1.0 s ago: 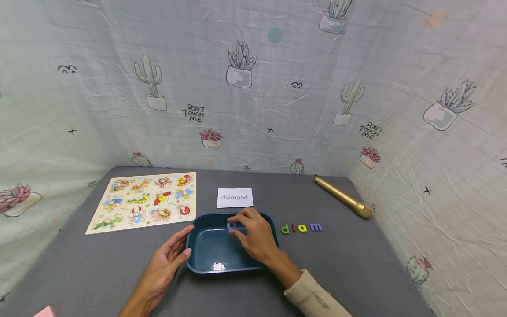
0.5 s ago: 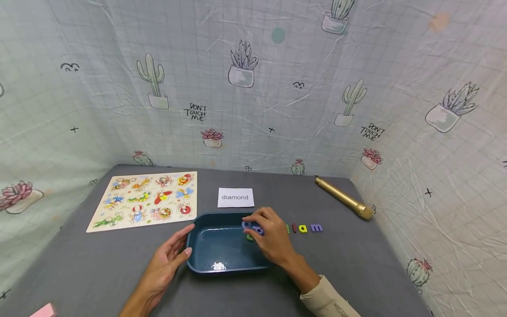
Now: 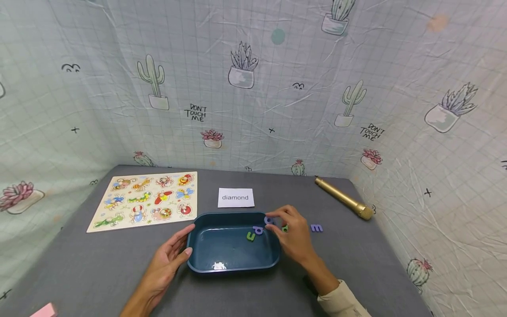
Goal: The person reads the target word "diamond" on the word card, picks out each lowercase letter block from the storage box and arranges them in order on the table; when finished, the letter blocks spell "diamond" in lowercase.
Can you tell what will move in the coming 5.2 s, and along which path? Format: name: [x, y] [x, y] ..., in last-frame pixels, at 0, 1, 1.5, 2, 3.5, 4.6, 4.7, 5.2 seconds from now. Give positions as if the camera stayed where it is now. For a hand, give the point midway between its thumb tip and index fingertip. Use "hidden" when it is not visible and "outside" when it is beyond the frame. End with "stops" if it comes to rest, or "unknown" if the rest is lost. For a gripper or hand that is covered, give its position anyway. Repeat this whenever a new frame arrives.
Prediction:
purple letter o block: [269, 221] [310, 224] [326, 227] [331, 229] hidden [330, 229] stops
right hand: [264, 222] [307, 225] [324, 227] [328, 229] [307, 218] [250, 234] [247, 235] [241, 236]

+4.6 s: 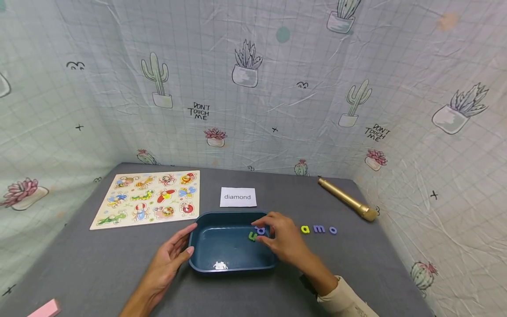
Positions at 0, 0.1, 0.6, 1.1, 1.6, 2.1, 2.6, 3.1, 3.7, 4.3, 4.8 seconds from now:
green letter n block: [253, 236] [253, 236] [253, 236] [252, 236] [251, 237] [249, 238] [247, 238] [247, 238] [246, 242] [245, 246] [245, 242]
right hand: [252, 234] [249, 235] [242, 235] [248, 237] [249, 240] [246, 241] [248, 238] [252, 234] [244, 244] [241, 248] [241, 244]

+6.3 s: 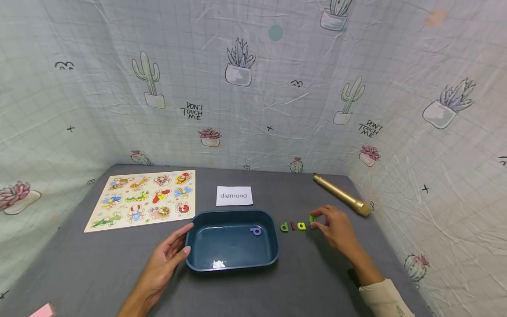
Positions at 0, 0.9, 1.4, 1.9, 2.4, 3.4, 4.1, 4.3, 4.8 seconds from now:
green letter n block: [312, 219] [341, 227] [340, 227] hidden hidden [340, 228] stops
purple letter d block: [256, 231] [256, 231] [256, 231] [256, 231] [256, 231] [256, 231] [252, 235] [250, 236] [248, 239]
right hand: [310, 222] [338, 228] [337, 230] [327, 218] [297, 217] [249, 236] [250, 233] [250, 232] [244, 241]

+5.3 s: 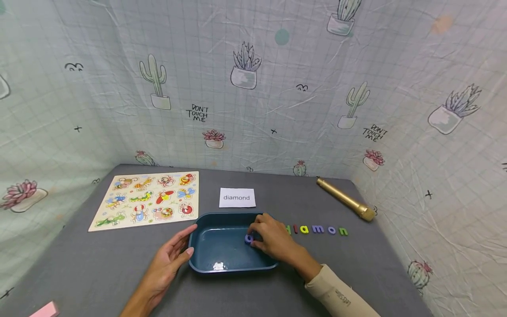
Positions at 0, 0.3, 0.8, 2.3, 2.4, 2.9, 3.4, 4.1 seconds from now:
purple letter d block: [249, 239] [249, 234] [264, 227] [332, 222] [336, 222] [354, 224] [357, 230] [355, 229]
right hand: [247, 241] [248, 239] [263, 230] [331, 224] [336, 224] [353, 227] [357, 231] [351, 228]

